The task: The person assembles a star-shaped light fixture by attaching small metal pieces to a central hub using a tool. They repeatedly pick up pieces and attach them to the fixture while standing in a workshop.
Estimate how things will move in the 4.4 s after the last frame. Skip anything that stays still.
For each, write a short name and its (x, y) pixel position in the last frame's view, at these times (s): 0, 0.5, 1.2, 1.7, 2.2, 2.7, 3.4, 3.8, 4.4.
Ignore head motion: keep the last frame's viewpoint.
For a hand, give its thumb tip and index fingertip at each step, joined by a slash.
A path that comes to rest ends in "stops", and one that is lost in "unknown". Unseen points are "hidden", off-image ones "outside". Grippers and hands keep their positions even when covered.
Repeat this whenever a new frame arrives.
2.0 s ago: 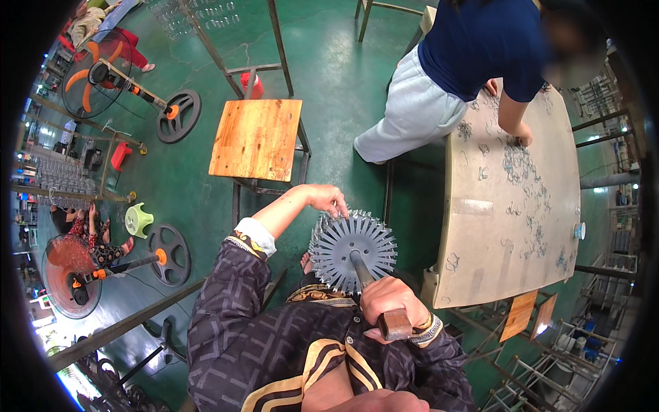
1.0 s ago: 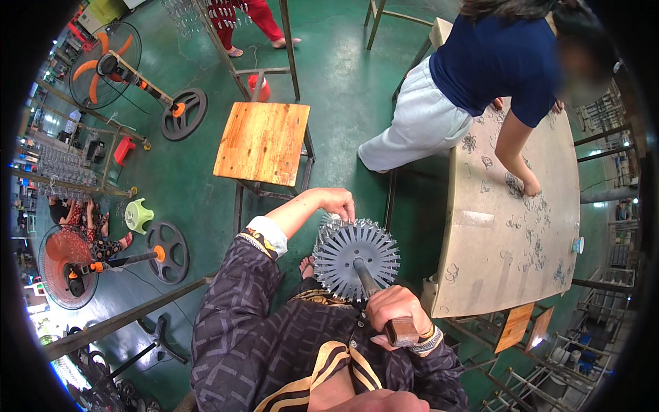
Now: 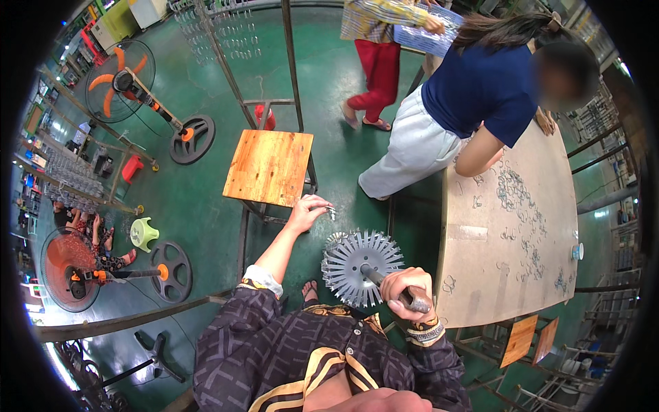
round spoked metal rack with handle: (364, 269) (360, 265) (349, 264) (344, 261) (343, 262) (343, 264) (340, 274) (348, 288) hidden
small curved shiny metal piece: (332, 213) (306, 234) (306, 264) (326, 273) (335, 276) hidden hidden hidden hidden
left hand: (325, 211)/(329, 206) (304, 228)/(307, 221) (300, 265)/(301, 258) (322, 276)/(324, 272) (331, 279)/(333, 275) (334, 278)/(334, 273) (289, 324)/(288, 319) (300, 359)/(297, 355) outside
right hand: (385, 304)/(397, 302) (393, 263)/(398, 268) (388, 224)/(389, 236) (390, 216)/(389, 230) unknown

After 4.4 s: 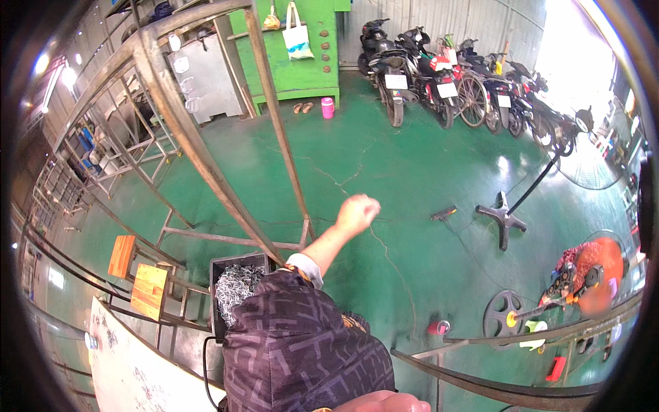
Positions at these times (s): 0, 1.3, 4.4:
left hand: (376, 210)/(376, 209) (172, 48)/(166, 46) unknown
right hand: (490, 411)/outside (483, 392)/(481, 395) outside

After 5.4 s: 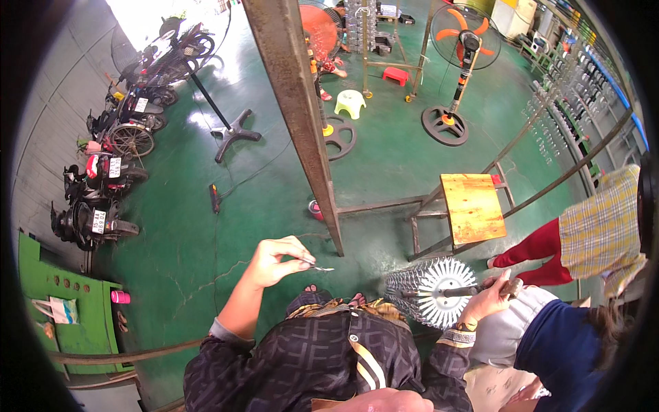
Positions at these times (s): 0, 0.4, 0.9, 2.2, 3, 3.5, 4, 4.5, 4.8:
round spoked metal rack with handle: (441, 293) (440, 289) (449, 279) (453, 280) (456, 281) (455, 285) (448, 290) (433, 296) (408, 297)
small curved shiny metal piece: (321, 268) (365, 254) (401, 267) (409, 284) hidden hidden hidden hidden hidden
left hand: (307, 268)/(308, 260) (360, 260)/(364, 256) (394, 266)/(399, 264) (403, 282)/(408, 281) (409, 284)/(413, 283) (411, 284)/(415, 284) (396, 273)/(405, 270) (296, 273)/(299, 271) (281, 265)/(284, 263)
right hand: (509, 271)/(499, 282) (503, 270)/(493, 282) (499, 274)/(490, 283) (486, 290)/(479, 298) (494, 291)/(487, 294) (497, 295)/(488, 296) (494, 301)/(484, 301) (485, 299)/(475, 299) (481, 299)/(469, 298)

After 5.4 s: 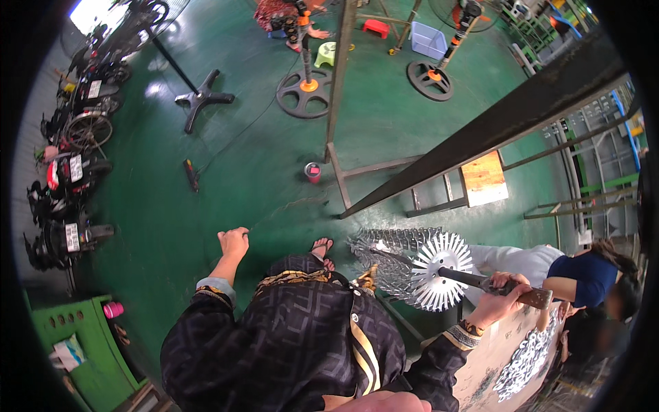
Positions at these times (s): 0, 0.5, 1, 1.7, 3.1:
round spoked metal rack with handle: (437, 271) (398, 291) (338, 311) (190, 271) (76, 175)
left hand: (245, 236)/(246, 232) (231, 287)/(231, 284) (219, 298)/(221, 296) (198, 323)/(199, 321) (151, 297)/(153, 296)
right hand: (528, 287)/(514, 279) (509, 290)/(489, 285) (464, 305)/(437, 303) (192, 216)/(208, 219) (61, 123)/(66, 127)

